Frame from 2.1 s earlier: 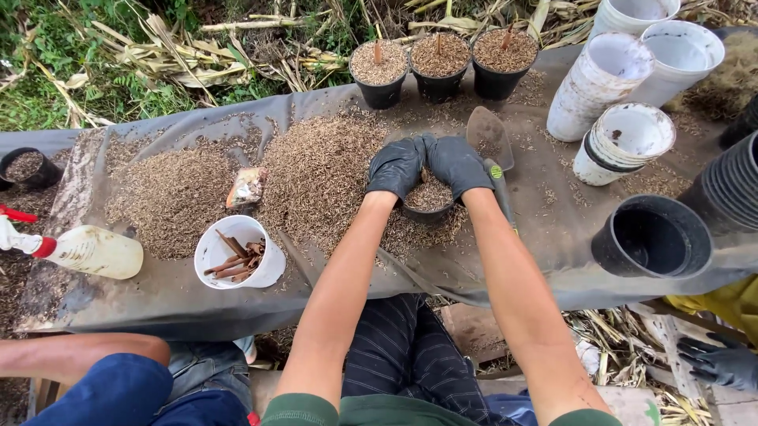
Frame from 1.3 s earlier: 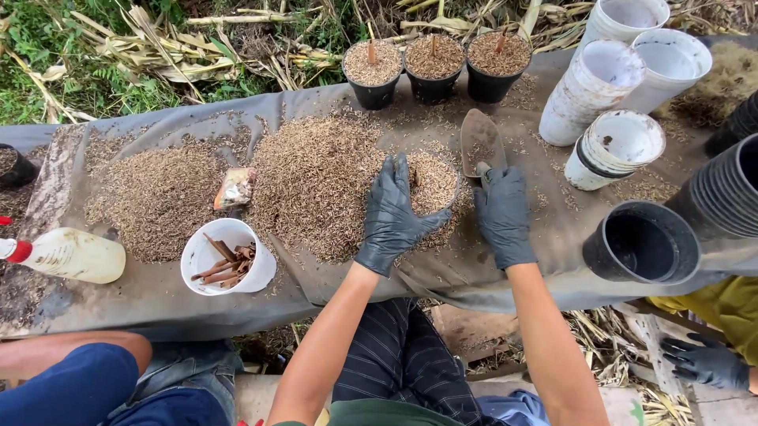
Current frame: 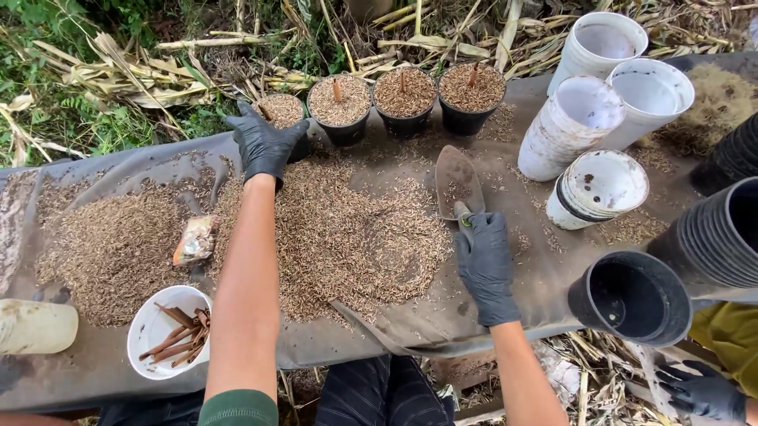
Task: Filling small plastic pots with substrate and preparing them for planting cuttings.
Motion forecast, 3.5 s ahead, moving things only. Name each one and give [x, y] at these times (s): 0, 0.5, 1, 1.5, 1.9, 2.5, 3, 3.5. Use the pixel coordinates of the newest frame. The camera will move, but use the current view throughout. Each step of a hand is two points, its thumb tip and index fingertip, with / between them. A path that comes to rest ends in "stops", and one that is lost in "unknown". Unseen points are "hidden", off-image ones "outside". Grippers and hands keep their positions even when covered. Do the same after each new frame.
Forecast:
left hand: [311, 126]/[241, 104] [295, 99]/[251, 99] [301, 125]/[244, 93] [319, 161]/[310, 150] [355, 232]/[361, 224] [437, 280]/[430, 271] [440, 273]/[432, 275] [394, 269]/[388, 272]

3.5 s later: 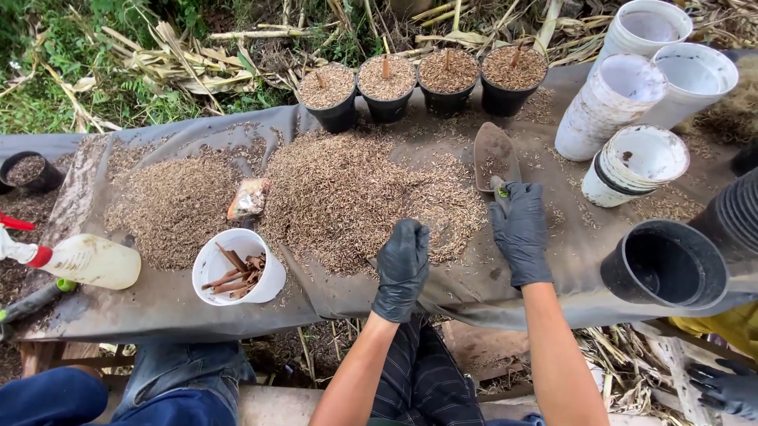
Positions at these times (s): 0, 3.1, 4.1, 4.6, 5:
spray bottle with red and white trigger: hidden [315, 324] [479, 260] [433, 256] [436, 261]
left hand: [429, 230]/[423, 234] [273, 324]/[315, 315] [478, 275]/[502, 237] [430, 306]/[397, 247] [459, 290]/[444, 267]
right hand: [494, 206]/[503, 190] [491, 198]/[499, 175] [508, 261]/[475, 243] [424, 267]/[444, 205] [414, 235]/[421, 196]

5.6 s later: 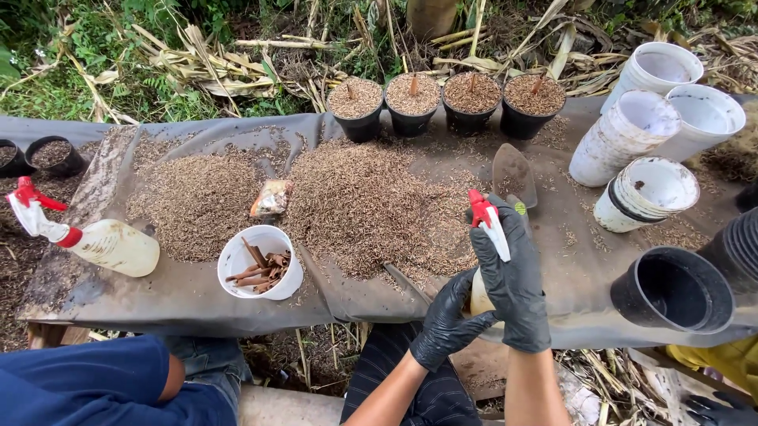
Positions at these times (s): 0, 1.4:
right hand: [474, 229]/[484, 199] [621, 302]/[716, 325]

